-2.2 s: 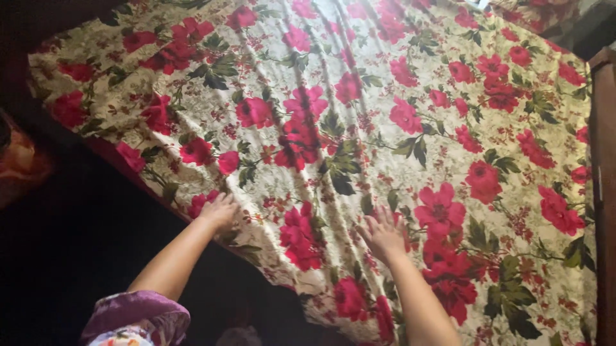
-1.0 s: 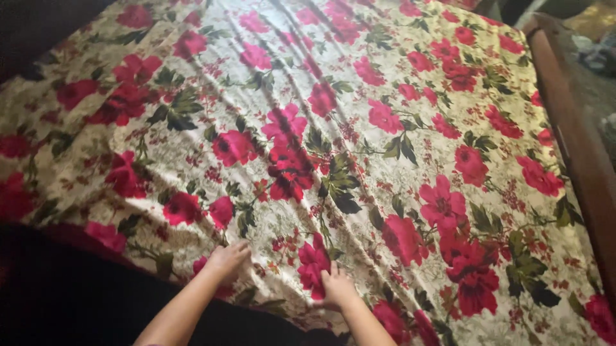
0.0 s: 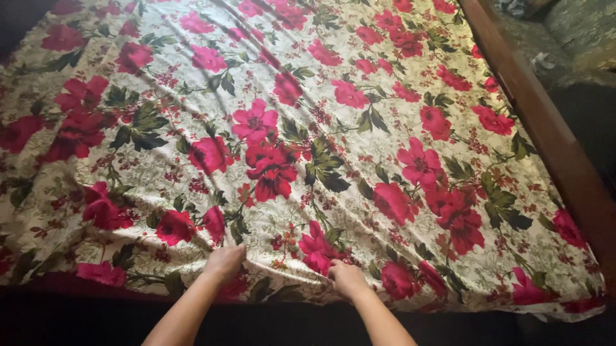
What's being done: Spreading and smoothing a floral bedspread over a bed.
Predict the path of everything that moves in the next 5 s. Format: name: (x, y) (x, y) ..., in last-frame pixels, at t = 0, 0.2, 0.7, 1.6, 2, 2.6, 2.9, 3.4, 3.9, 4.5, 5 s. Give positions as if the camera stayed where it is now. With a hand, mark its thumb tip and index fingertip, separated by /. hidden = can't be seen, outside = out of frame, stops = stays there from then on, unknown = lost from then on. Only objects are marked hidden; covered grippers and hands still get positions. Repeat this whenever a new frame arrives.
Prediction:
cream bedspread with red flowers: (272, 168) (270, 170) (265, 174) (264, 176) (261, 181) (261, 188) (260, 190) (260, 194) stops
left hand: (238, 258)/(239, 256) (236, 257)/(237, 255) (239, 271)/(233, 264) (221, 266)/(227, 258) (221, 273)/(223, 272) (218, 285)/(221, 285) (218, 290)/(220, 288) (217, 296)/(219, 294) (218, 303)/(217, 297) (234, 290)/(229, 285) (234, 297)/(234, 278)
right hand: (334, 280)/(331, 279) (331, 278)/(330, 278) (325, 278)/(324, 275) (330, 284)/(327, 277) (327, 293)/(324, 289) (328, 301)/(324, 297) (328, 305)/(324, 301) (327, 310)/(323, 305) (325, 311)/(322, 307) (331, 291)/(332, 281) (332, 296)/(331, 273)

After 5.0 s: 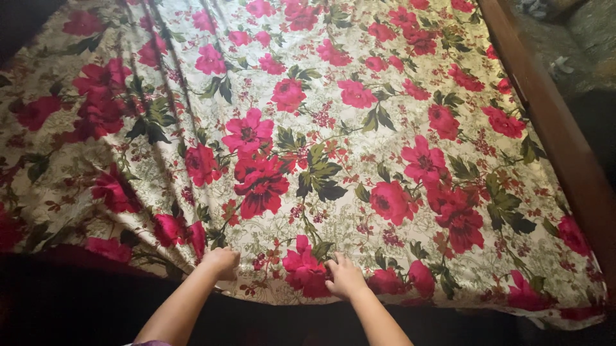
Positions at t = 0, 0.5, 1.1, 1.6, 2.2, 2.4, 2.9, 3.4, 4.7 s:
left hand: (232, 279)/(234, 261) (244, 257)/(243, 233) (256, 234)/(248, 208) (245, 243)/(234, 219) (179, 249)/(172, 223) (146, 254)/(139, 226) (117, 245)/(112, 218) (117, 209)/(112, 184) (101, 221)/(115, 185)
right hand: (327, 284)/(328, 263) (337, 265)/(340, 241) (344, 240)/(349, 216) (332, 239)/(333, 215) (265, 238)/(269, 212) (237, 238)/(240, 209) (211, 229)/(213, 196) (200, 195)/(205, 167) (167, 237)/(182, 208)

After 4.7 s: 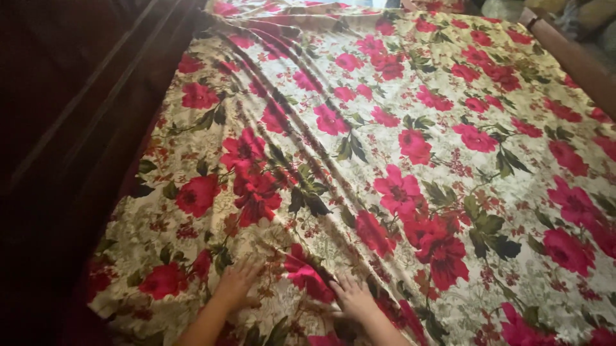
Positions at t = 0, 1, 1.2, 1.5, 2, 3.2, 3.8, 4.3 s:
left hand: (257, 306)/(262, 263) (258, 294)/(255, 273) (248, 292)/(255, 276) (241, 287)/(243, 288) (228, 295)/(229, 293) (215, 333)/(213, 321) outside (245, 285)/(244, 277)
right hand: (331, 317)/(333, 281) (336, 313)/(328, 291) (339, 317)/(331, 287) (345, 334)/(336, 292) (342, 332)/(335, 319) outside outside (329, 333)/(335, 323)

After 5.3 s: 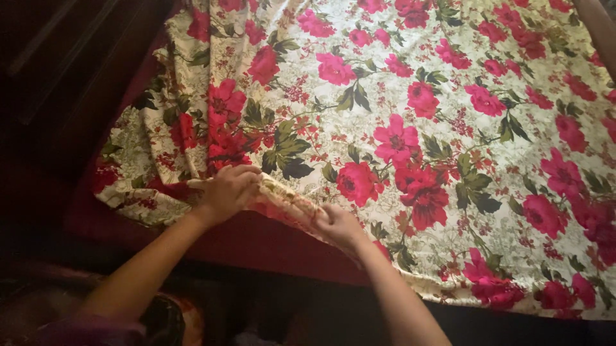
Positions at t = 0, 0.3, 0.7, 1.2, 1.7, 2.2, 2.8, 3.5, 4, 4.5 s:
cream bedspread with red flowers: (422, 194) (423, 194) (420, 196) (420, 198) (418, 193) (412, 196) (410, 200) (403, 197) (401, 194) (385, 175)
left hand: (257, 184)/(258, 181) (257, 178)/(256, 176) (238, 269)/(239, 273) (238, 210)/(230, 186) (197, 207)/(182, 179) (144, 231)/(120, 202) (122, 197)/(127, 196) (30, 255)/(13, 257) (61, 258)/(46, 243) (128, 256)/(126, 252)
right hand: (317, 223)/(319, 213) (325, 207)/(329, 205) (307, 264)/(316, 271) (296, 232)/(305, 204) (274, 217)/(283, 188) (258, 229)/(267, 200) (217, 238)/(224, 207) (217, 258)/(214, 227) (217, 247)/(212, 223) (200, 232)/(193, 214)

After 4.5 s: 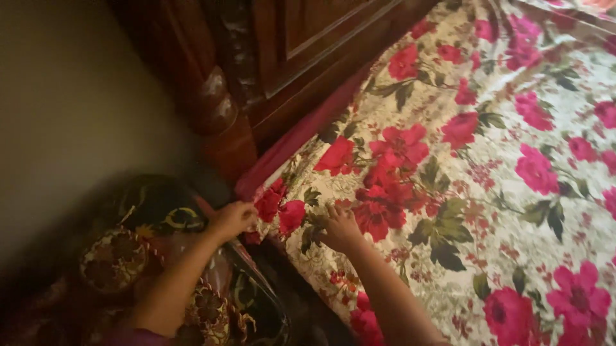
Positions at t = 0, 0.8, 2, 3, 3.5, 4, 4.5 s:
cream bedspread with red flowers: (568, 332) (500, 216) (429, 168) (431, 171) (427, 172) (418, 164) (408, 162)
left hand: (257, 224)/(256, 218) (236, 193)/(230, 189) (233, 206)/(219, 200) (241, 205)/(230, 214) (225, 202)/(222, 206) (229, 199)/(221, 200) (227, 207)/(227, 211)
right hand: (317, 240)/(319, 219) (319, 214)/(319, 196) (315, 132)/(317, 124) (294, 185)/(301, 172) (291, 191)/(293, 176) (269, 182)/(262, 164) (263, 178)/(261, 170)

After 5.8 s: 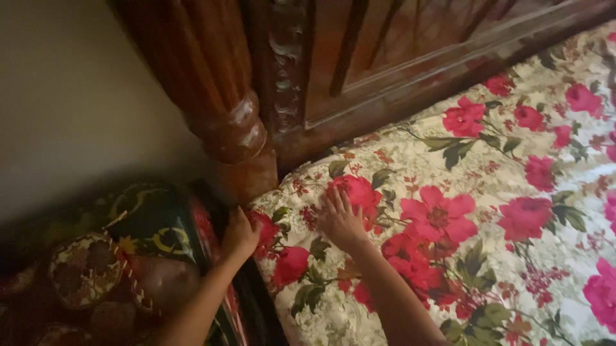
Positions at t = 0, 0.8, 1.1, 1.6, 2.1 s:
cream bedspread with red flowers: (481, 245) outside stops
left hand: (255, 219)/(236, 208) (267, 239)/(264, 211) (276, 250)/(279, 212) (375, 262)/(390, 214) outside/(510, 300)
right hand: (317, 224)/(326, 193) (341, 275)/(355, 234) (373, 299)/(386, 259) (470, 331)/(508, 302) outside

